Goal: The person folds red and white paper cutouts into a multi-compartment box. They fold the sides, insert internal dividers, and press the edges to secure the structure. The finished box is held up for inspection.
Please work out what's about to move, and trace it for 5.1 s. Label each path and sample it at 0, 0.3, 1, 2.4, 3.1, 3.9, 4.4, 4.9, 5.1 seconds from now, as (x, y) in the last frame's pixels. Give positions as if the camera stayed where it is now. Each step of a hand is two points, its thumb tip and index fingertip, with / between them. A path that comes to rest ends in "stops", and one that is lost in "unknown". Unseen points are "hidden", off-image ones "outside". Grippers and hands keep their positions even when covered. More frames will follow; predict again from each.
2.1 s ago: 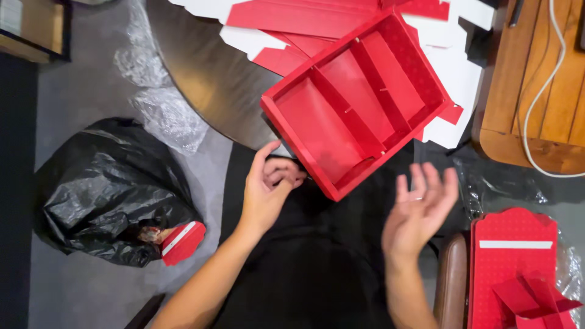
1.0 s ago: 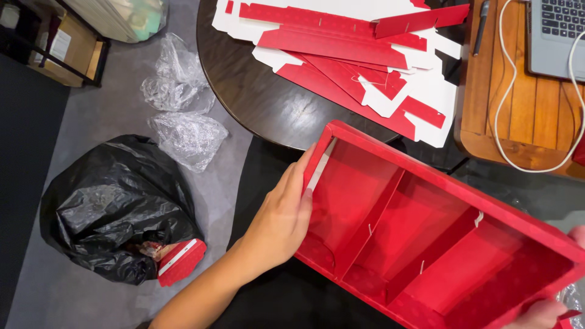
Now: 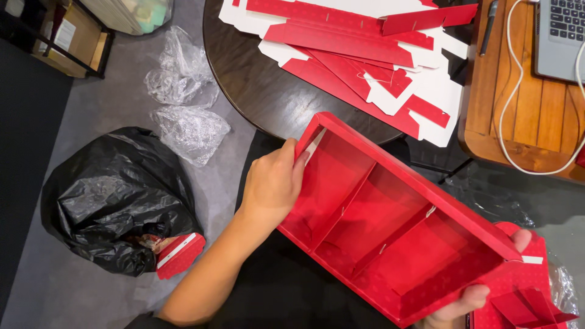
red compartment box: (388, 224) (388, 220) (381, 224) (394, 201) (390, 168) (389, 167) (388, 167) (387, 167) (394, 176)
left hand: (306, 154)/(295, 155) (303, 161)/(304, 138) (300, 197)/(311, 156) (315, 230)/(299, 172) (308, 248)/(295, 195) (305, 252)/(296, 201) (299, 239)/(288, 191) (299, 232)/(288, 186) (301, 237)/(291, 187)
right hand: (490, 286)/(507, 237) (487, 279)/(501, 234) (493, 240)/(490, 193) (358, 240)/(385, 218) (334, 266)/(338, 258) (333, 259)/(336, 250) (341, 258)/(343, 253) (332, 270)/(324, 247) (330, 268)/(320, 244)

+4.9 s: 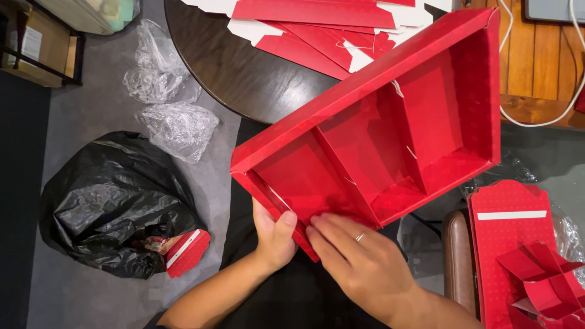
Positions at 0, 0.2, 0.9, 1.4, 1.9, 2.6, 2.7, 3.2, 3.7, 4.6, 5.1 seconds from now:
red compartment box: (373, 137) (381, 145) (369, 149) (369, 147) (382, 159) (377, 171) (384, 153) (391, 162) (392, 169) (397, 178) (391, 177)
left hand: (289, 216)/(275, 171) (291, 221)/(279, 171) (287, 201)/(274, 154) (286, 199)/(275, 153) (291, 198)/(281, 150) (326, 116)/(340, 77) (293, 101)/(333, 79) (322, 205)/(313, 149) (311, 212)/(310, 153) (325, 224)/(322, 163) (320, 222)/(316, 158)
right hand: (327, 250)/(316, 229) (323, 249)/(309, 225) (375, 220)/(386, 192) (366, 221)/(377, 207) (323, 239)/(308, 216) (356, 216)/(342, 203) (358, 201)/(345, 187) (345, 193)/(335, 174) (339, 191)/(332, 172) (337, 208)/(328, 189) (331, 199)/(325, 181)

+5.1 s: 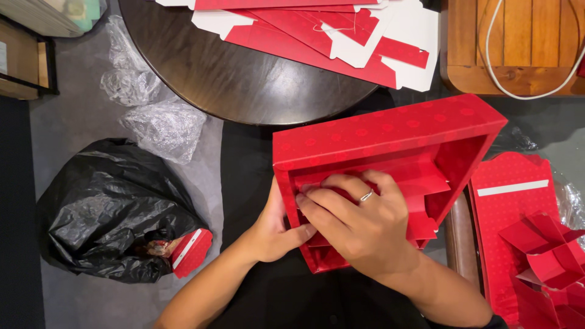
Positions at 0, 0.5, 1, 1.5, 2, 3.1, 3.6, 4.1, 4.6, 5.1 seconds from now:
red compartment box: (379, 178) (377, 180) (378, 176) (374, 175) (369, 175) (344, 165) (334, 170) (326, 159) (288, 72) (284, 74)
left hand: (310, 228)/(299, 161) (311, 227)/(299, 164) (312, 222)/(291, 157) (310, 225)/(287, 161) (308, 221)/(286, 160) (268, 182)/(253, 124) (264, 181)/(250, 123) (354, 210)/(375, 180) (325, 84)/(326, 77) (329, 86)/(329, 82)
right hand: (315, 211)/(306, 193) (314, 212)/(305, 193) (331, 213)/(322, 190) (328, 204)/(320, 185) (325, 200)/(318, 183) (462, 208)/(462, 147) (430, 187)/(412, 140) (403, 167)/(402, 127) (351, 88)/(355, 70) (347, 82)/(351, 77)

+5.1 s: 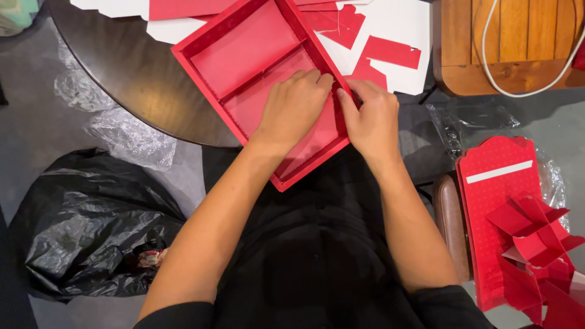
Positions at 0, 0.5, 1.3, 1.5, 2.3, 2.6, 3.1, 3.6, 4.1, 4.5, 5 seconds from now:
red compartment box: (270, 84) (268, 83) (270, 94) (299, 130) (335, 200) (342, 200) (347, 203) (348, 206) (335, 195) (326, 170) (348, 194)
left hand: (320, 94)/(320, 89) (317, 92)/(317, 89) (262, 158)/(221, 128) (268, 197)/(240, 154) (290, 167)/(273, 125) (302, 175)/(286, 131) (299, 176)/(283, 124) (289, 184)/(285, 127) (280, 163)/(267, 112) (269, 122)/(253, 76) (293, 151)/(289, 108)
right hand: (341, 90)/(344, 83) (338, 89)/(341, 79) (337, 140)/(344, 111) (375, 152)/(366, 134) (343, 209)/(384, 160) (338, 178)/(392, 135) (311, 204)/(317, 156) (308, 209)/(294, 169) (313, 198)/(318, 150) (339, 169)/(327, 157) (298, 208)/(301, 150)

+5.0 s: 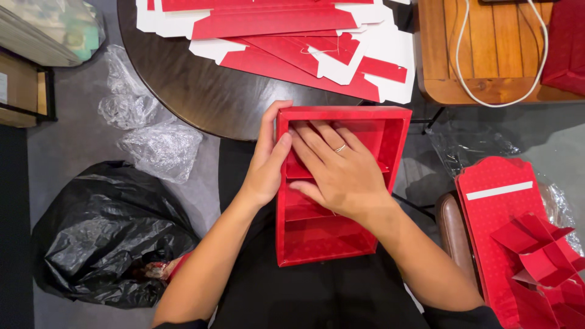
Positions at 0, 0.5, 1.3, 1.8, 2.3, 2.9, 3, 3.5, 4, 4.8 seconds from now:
red compartment box: (338, 183) (325, 182) (231, 152) (228, 165) (274, 130) (283, 88) stops
long red slotted divider strip: outside outside outside outside outside (260, 74) (262, 77) (270, 74) (265, 78) (261, 81)
left hand: (289, 136)/(288, 103) (278, 136)/(272, 104) (143, 152)/(142, 136) (144, 162)/(159, 142) (190, 127)/(176, 116) (266, 116)/(262, 91) (257, 105)/(257, 95) (263, 82)/(256, 75) (259, 83)/(256, 77) (260, 84)/(265, 75)
right hand: (293, 186)/(295, 133) (296, 182)/(311, 124) (372, 75)/(382, 51) (369, 81)/(383, 52) outside (314, 107)/(314, 91) (314, 104)/(317, 89) (331, 84)/(335, 76) (324, 87)/(328, 81) (329, 90)/(331, 85)

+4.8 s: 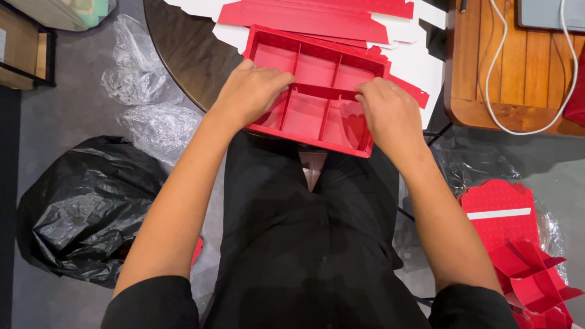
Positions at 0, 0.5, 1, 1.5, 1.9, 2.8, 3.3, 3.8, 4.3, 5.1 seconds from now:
right hand: (358, 97)/(362, 93) (353, 99)/(357, 93) (337, 101)/(343, 94) (334, 95)/(338, 89) (330, 95)/(332, 87) (335, 96)/(338, 88) (334, 98)/(335, 87) (333, 97)/(338, 89) (332, 97)/(333, 86) (333, 96)/(329, 83)

